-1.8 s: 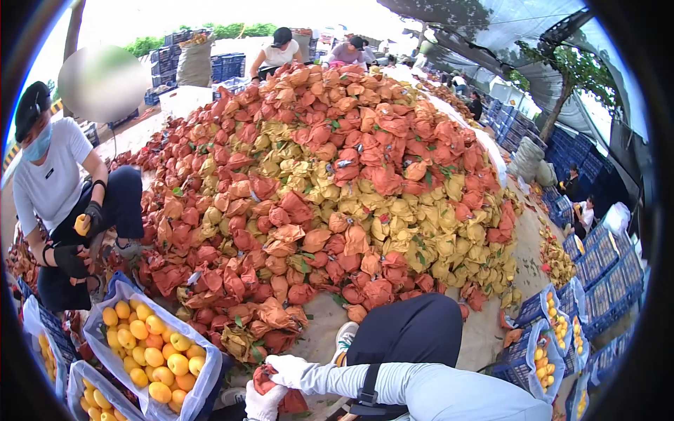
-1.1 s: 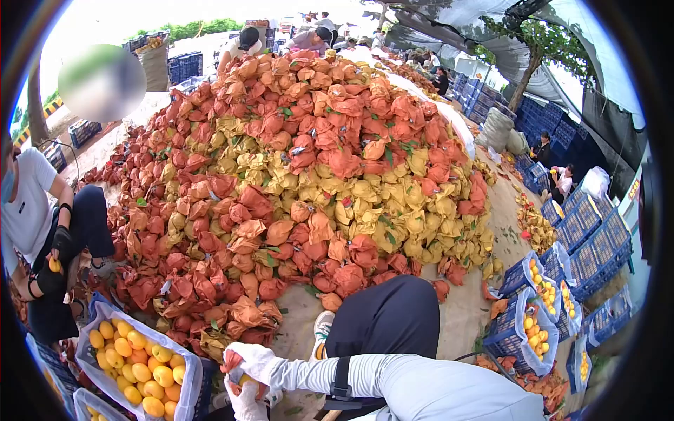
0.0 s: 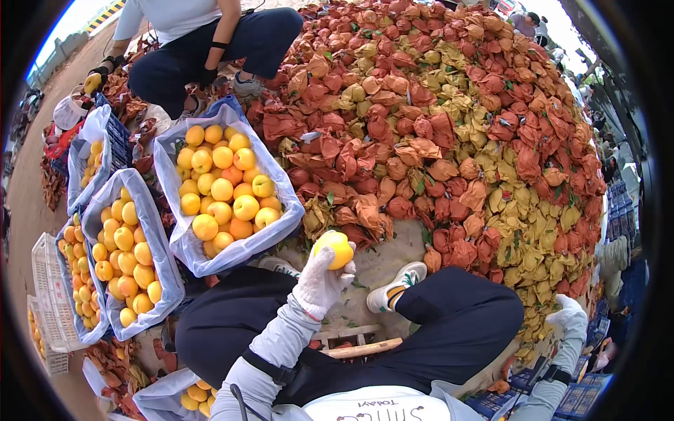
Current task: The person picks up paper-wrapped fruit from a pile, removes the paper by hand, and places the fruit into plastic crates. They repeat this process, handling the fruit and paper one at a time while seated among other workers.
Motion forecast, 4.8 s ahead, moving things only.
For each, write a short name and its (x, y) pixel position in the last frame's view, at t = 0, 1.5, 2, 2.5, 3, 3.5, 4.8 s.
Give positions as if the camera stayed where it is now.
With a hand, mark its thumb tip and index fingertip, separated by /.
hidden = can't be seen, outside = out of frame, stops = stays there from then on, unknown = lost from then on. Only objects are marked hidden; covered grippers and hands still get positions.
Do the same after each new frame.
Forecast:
small orange paper bag: hidden (421, 200) (422, 223) stops
orange paper wrapper: (470, 168) (470, 168) (470, 168) (465, 164) (437, 162) (371, 230) (376, 220)
left hand: (328, 250)/(333, 233) (308, 237)/(293, 197) (306, 238)/(285, 205) (307, 240)/(287, 199) (319, 233)/(298, 196) (386, 251)/(363, 214) (359, 256)/(350, 223)
right hand: (551, 322)/(560, 297) (421, 190)/(421, 189) (448, 212)/(452, 212) (461, 171)/(474, 160) (444, 174)/(443, 158) (387, 246)/(392, 227) (383, 193)/(371, 196)

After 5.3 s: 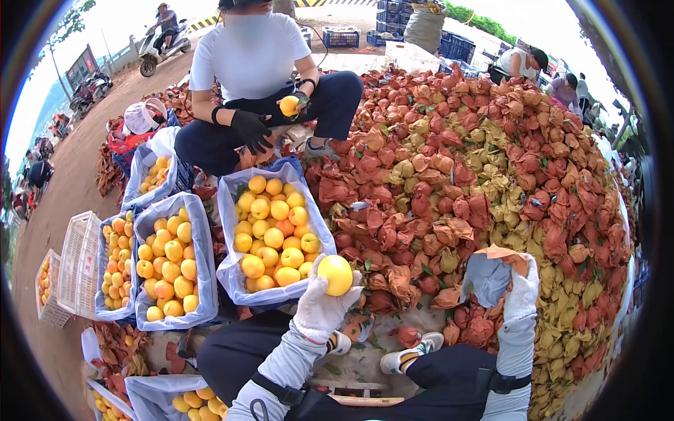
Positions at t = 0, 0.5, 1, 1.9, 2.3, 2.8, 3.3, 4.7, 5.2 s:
yellow peach: (334, 275) (349, 261) (188, 260) (173, 301) (174, 302) (174, 302) (174, 302) (174, 302) hidden
crumpled orange paper bag: hidden hidden hidden hidden hidden hidden hidden (424, 240) (355, 299)
left hand: (320, 279)/(328, 256) (320, 253)/(362, 252) (181, 261)/(186, 249) (177, 301)/(173, 288) (260, 268)/(259, 248) (344, 275)/(350, 267) (355, 276)/(357, 265) (363, 271)/(360, 262) (380, 301)/(371, 286)
right hand: (514, 266)/(516, 257) outside/(535, 410) (422, 314)/(426, 293) (392, 320)/(399, 306) (400, 302)/(408, 295) (427, 247)/(442, 227) (428, 271)/(434, 262) (446, 239)/(440, 238) (391, 316)/(400, 291)

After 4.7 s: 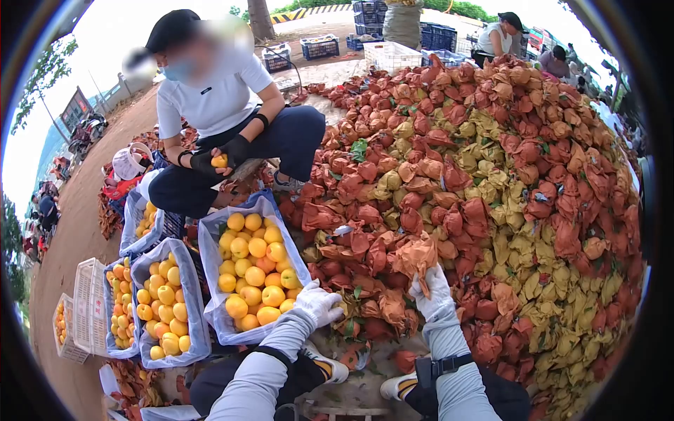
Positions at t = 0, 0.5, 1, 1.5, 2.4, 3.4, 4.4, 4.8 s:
crumpled orange paper bag: (415, 260) (343, 330) (390, 303) (361, 282) stops
yellow paper-wrapped fruit: hidden hidden hidden hidden hidden (515, 220) (512, 221) (480, 282)
left hand: (340, 309)/(337, 299) (351, 346)/(345, 326) (348, 317)/(343, 296) (346, 309)/(340, 304) (346, 310)/(343, 306) (349, 305)/(347, 304) (353, 303)/(352, 300) (355, 305)/(354, 303)
right hand: (431, 265)/(425, 264) (363, 361)/(376, 331) (401, 318)/(421, 300) (473, 226)/(486, 201) (474, 266)/(483, 258) (497, 254)/(508, 239) (517, 237)/(528, 210) (552, 239)/(575, 226)

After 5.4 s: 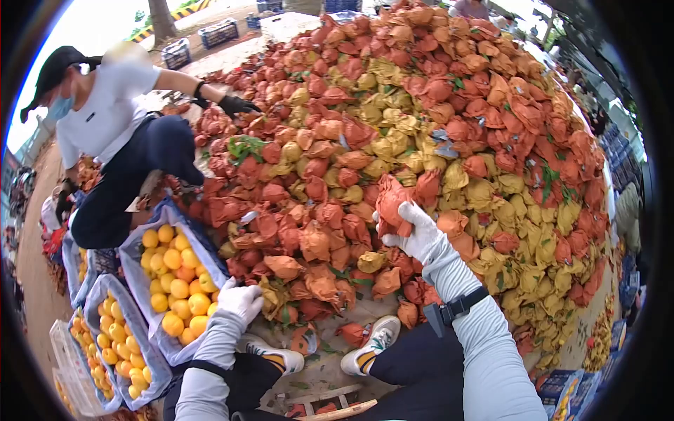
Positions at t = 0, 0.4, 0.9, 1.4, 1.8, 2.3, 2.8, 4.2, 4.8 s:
red paper wrapper: (394, 204) (277, 314) (261, 337) (241, 342) (221, 347) (232, 344) hidden hidden hidden
orange-yellow peach: hidden hidden hidden hidden hidden (222, 374) (163, 310) hidden hidden
orange paper wrapper: hidden hidden hidden hidden hidden hidden hidden (311, 312) (261, 350)
left hand: (262, 299)/(258, 295) (273, 329)/(265, 310) (256, 364)/(254, 336) (229, 380)/(222, 345) (214, 371)/(208, 343) (220, 375)/(217, 350) (155, 305)/(160, 303) (301, 308)/(308, 288) (262, 349)/(255, 331)
right hand: (404, 204)/(388, 198) (279, 337)/(285, 301) (269, 345)/(271, 339) (244, 349)/(244, 338) (223, 362)/(220, 350) (237, 352)/(236, 333) (552, 353)/(563, 342) (342, 317)/(331, 314) (265, 353)/(268, 333)

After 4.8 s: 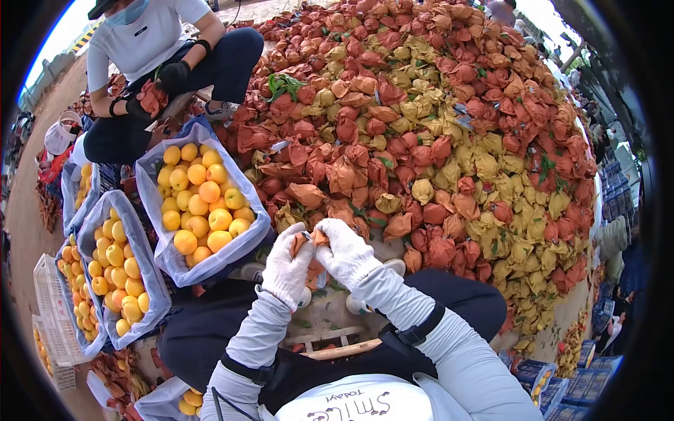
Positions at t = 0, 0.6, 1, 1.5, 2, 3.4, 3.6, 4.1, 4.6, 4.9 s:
orange paper wrapper: (310, 246) (330, 224) (364, 200) hidden hidden hidden hidden hidden hidden hidden
yellow peach: hidden (314, 236) (295, 258) (241, 245) (111, 281) hidden hidden hidden hidden hidden
orange paper wrapper: hidden hidden hidden hidden hidden hidden (327, 192) (327, 156) (283, 220) (303, 222)
left hand: (311, 245)/(303, 229) (321, 265)/(312, 239) (278, 259)/(305, 232) (262, 288)/(231, 204) (119, 282)/(99, 275) (276, 213)/(276, 208) (274, 213)/(274, 208) (295, 200)/(280, 177) (295, 232)/(279, 225) (312, 233)/(305, 220)
right hand: (316, 248)/(320, 228) (339, 226)/(338, 212) (400, 181)/(406, 171) (504, 230)/(513, 204) (404, 242)/(413, 218) (310, 194)/(308, 187) (331, 198)/(329, 193) (334, 160)/(334, 150) (296, 226)/(296, 220) (319, 228)/(323, 223)

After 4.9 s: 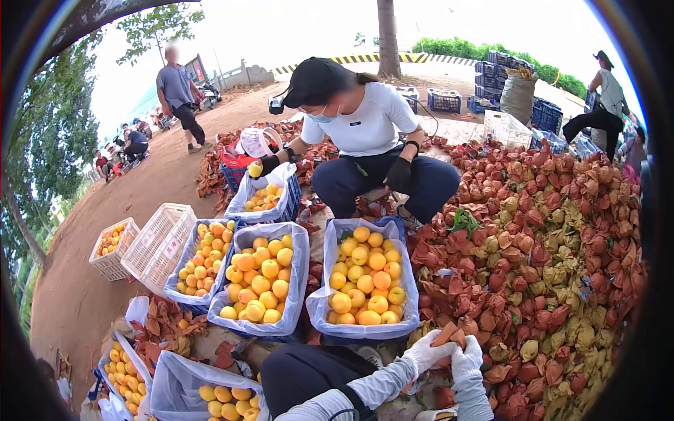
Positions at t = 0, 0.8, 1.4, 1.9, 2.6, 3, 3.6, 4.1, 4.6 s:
orange paper wrapper: (450, 336) (443, 345) (457, 336) (496, 329) hidden hidden hidden hidden hidden
yellow peach with red blush: hidden hidden hidden (452, 343) (461, 326) (415, 324) (394, 297) hidden hidden
red paper-wrapped fruit: hidden hidden hidden hidden hidden hidden hidden (495, 296) (489, 326)
left hand: (456, 344)/(452, 335) (441, 363)/(450, 345) (456, 349)/(454, 331) (451, 339)/(459, 330) (446, 308)/(472, 321) (419, 324)/(421, 314) (399, 308)/(404, 296) (440, 325)/(437, 318) (487, 328)/(478, 315)
right hand: (456, 345)/(460, 343) (446, 361)/(448, 357) (461, 342)/(463, 340) (512, 326)/(513, 321) (569, 404)/(581, 394) (429, 358)/(434, 347) (443, 368)/(447, 362) (487, 306)/(499, 292) (493, 332)/(495, 322)

